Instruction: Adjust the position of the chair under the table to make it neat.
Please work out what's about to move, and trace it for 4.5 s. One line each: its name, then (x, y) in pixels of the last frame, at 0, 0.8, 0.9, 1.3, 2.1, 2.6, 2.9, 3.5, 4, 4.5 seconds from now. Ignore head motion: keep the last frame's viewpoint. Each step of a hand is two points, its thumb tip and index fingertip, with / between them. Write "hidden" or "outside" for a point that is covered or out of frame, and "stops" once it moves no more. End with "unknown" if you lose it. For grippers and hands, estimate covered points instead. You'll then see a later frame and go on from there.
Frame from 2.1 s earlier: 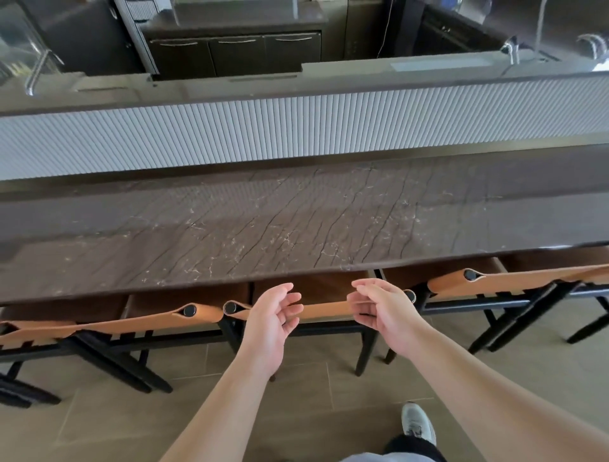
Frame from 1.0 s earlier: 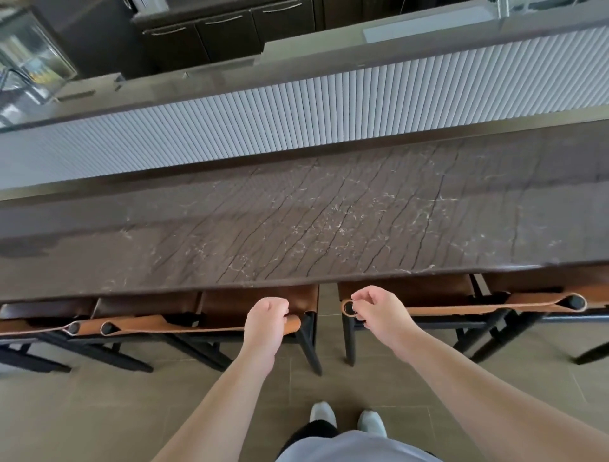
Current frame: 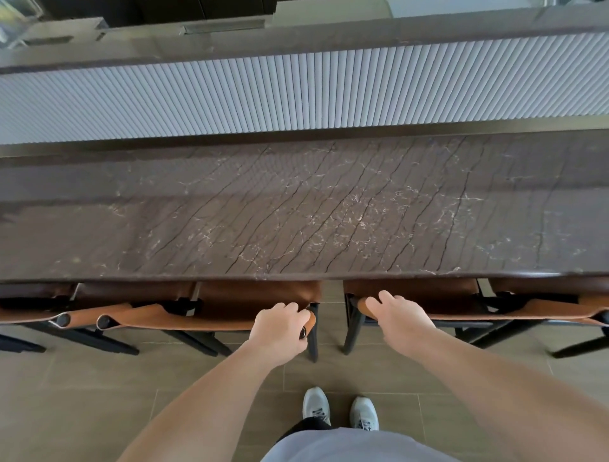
tan leather chair with black legs: (466, 311) (455, 318) (455, 317) (455, 318) (467, 323) stops
left hand: (307, 332)/(303, 321) (310, 330)/(307, 316) (310, 329)/(307, 316) (312, 330)/(308, 315) (341, 267)/(353, 268) (401, 279)/(416, 279) (516, 306)/(529, 305) outside outside outside
right hand: (391, 321)/(374, 307) (376, 336)/(360, 317) (377, 336)/(359, 317) (376, 335)/(360, 318) (408, 295)/(399, 287) (495, 308)/(481, 300) outside/(599, 332) outside outside outside

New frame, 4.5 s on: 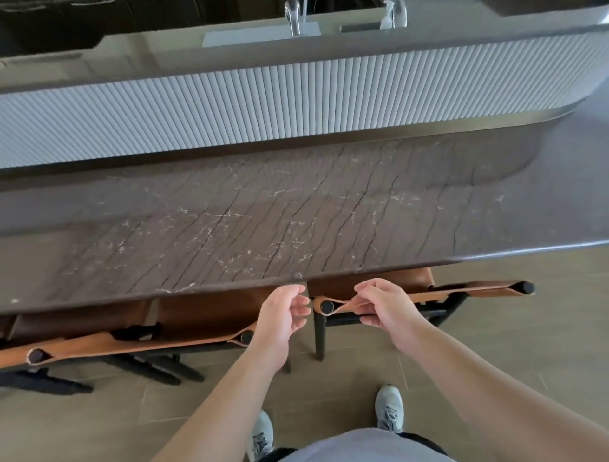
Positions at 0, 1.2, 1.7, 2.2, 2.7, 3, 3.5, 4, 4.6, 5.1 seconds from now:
tan leather chair with black legs: (428, 292) (404, 297) (407, 302) (400, 312) (397, 313) (400, 312) (454, 334) stops
left hand: (297, 291)/(304, 291) (327, 308)/(338, 302) (328, 316)/(336, 316) (313, 330)/(318, 332) (310, 329)/(315, 330) (319, 328)/(320, 321) (380, 282)/(380, 280) (507, 257)/(513, 251) outside outside
right hand: (361, 290)/(353, 289) (516, 293)/(501, 285) (514, 298)/(500, 295) (509, 311)/(490, 307) (501, 314)/(482, 307) (492, 312)/(478, 306) (429, 294)/(423, 294) (563, 290)/(536, 285) outside outside

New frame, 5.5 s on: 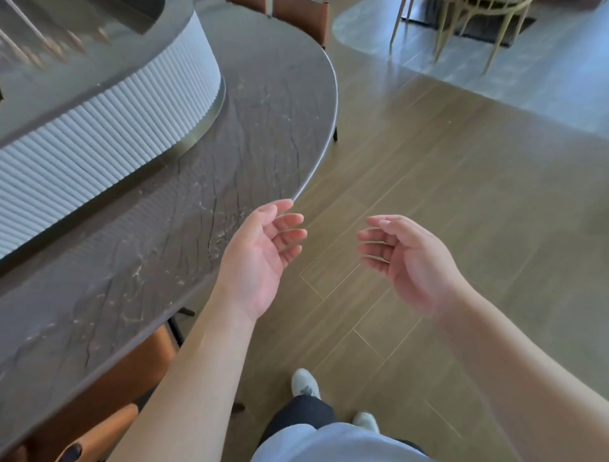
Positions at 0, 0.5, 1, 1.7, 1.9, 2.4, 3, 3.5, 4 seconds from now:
left hand: (274, 211)/(294, 204) (282, 80)/(294, 75) (288, 35)/(299, 28) outside outside outside outside outside outside
right hand: (380, 226)/(366, 221) (362, 95)/(353, 95) (358, 35)/(351, 35) outside outside outside outside outside outside

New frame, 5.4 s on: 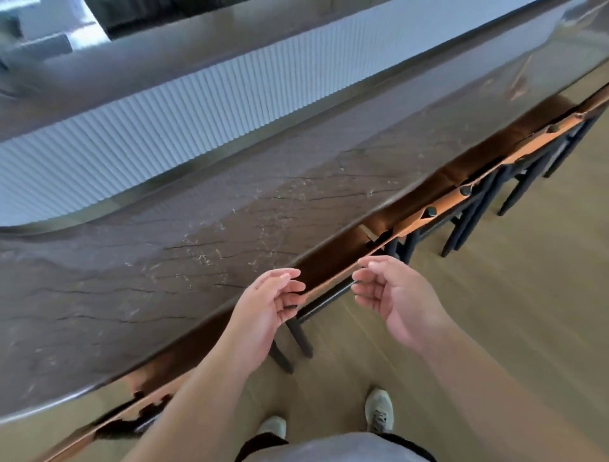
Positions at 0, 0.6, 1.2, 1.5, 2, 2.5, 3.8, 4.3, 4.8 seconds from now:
tan leather chair with black legs: (143, 400) (143, 400) (143, 400) (143, 400) (150, 385) (154, 386) (168, 387) stops
tan leather chair with black legs: (338, 274) (338, 274) (338, 274) (338, 274) (356, 257) (356, 260) (355, 258) (357, 255) (373, 252)
left hand: (284, 279)/(302, 273) (218, 320)/(232, 300) (240, 301)/(243, 298) (233, 305)/(236, 302) (251, 341)/(244, 329) (248, 344)/(240, 335) (252, 338)/(245, 333) (255, 305)/(250, 297) (270, 271)/(275, 263)
right hand: (371, 267)/(358, 264) (321, 253)/(309, 255) (273, 265)/(263, 267) (273, 279)/(268, 281) (290, 311)/(281, 310) (292, 310)/(286, 306) (290, 309)/(281, 305) (290, 306)/(278, 293) (329, 261)/(324, 254)

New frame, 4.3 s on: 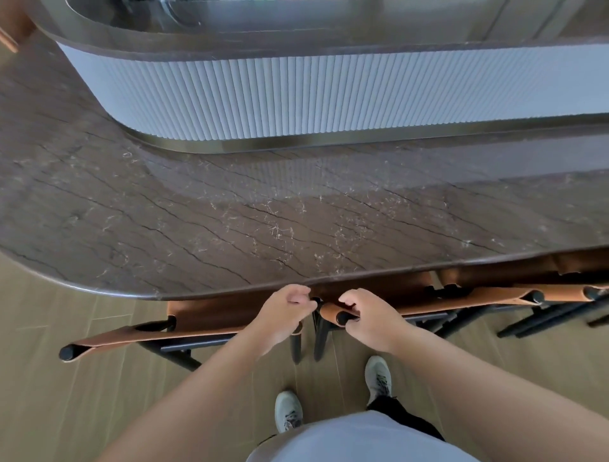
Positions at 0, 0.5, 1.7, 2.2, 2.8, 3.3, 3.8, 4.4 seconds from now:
tan leather chair with black legs: (433, 302) (455, 309) (455, 309) (455, 309) (430, 304) (422, 305) stops
tan leather chair with black legs: (566, 289) (566, 289) (566, 289) (566, 289) outside outside outside outside
left hand: (314, 302)/(311, 291) (350, 282)/(356, 275) outside (575, 287)/(585, 285) (545, 299)/(532, 288) (536, 297)/(524, 287) stops
right hand: (346, 320)/(338, 300) (409, 298)/(406, 288) outside outside (596, 302)/(576, 281) (585, 303)/(564, 286) (580, 299)/(567, 290) (579, 296)/(563, 286)

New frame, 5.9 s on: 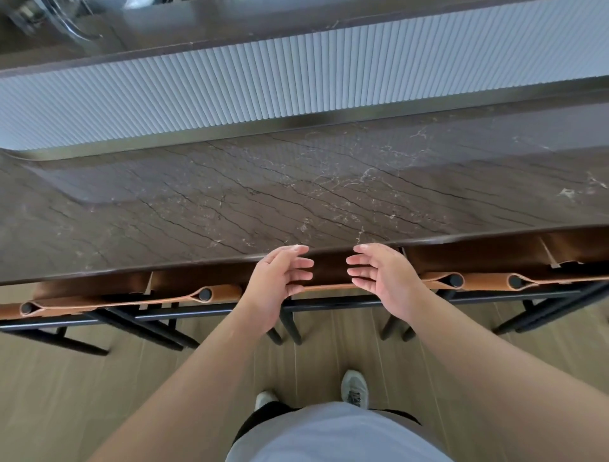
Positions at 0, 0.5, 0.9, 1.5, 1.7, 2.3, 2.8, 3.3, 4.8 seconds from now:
tan leather chair with black legs: (333, 284) (333, 284) (333, 284) (333, 284) (333, 284) (349, 282) (353, 279) (367, 277) outside
tan leather chair with black legs: (561, 276) (561, 276) (561, 276) (561, 276) (561, 276) (593, 274) (594, 272) (598, 266) outside
left hand: (296, 252)/(309, 249) (335, 292)/(346, 286) (373, 317)/(385, 312) (525, 284)/(529, 281) (506, 287)/(505, 282) (458, 286)/(455, 271) (459, 286)/(451, 272) (462, 283)/(452, 270) outside
right hand: (362, 248)/(353, 249) (425, 301)/(413, 298) (474, 323)/(461, 317) (587, 280)/(579, 278) (555, 297)/(544, 280) (512, 294)/(494, 274) (513, 290)/(493, 273) (506, 286)/(491, 271) outside

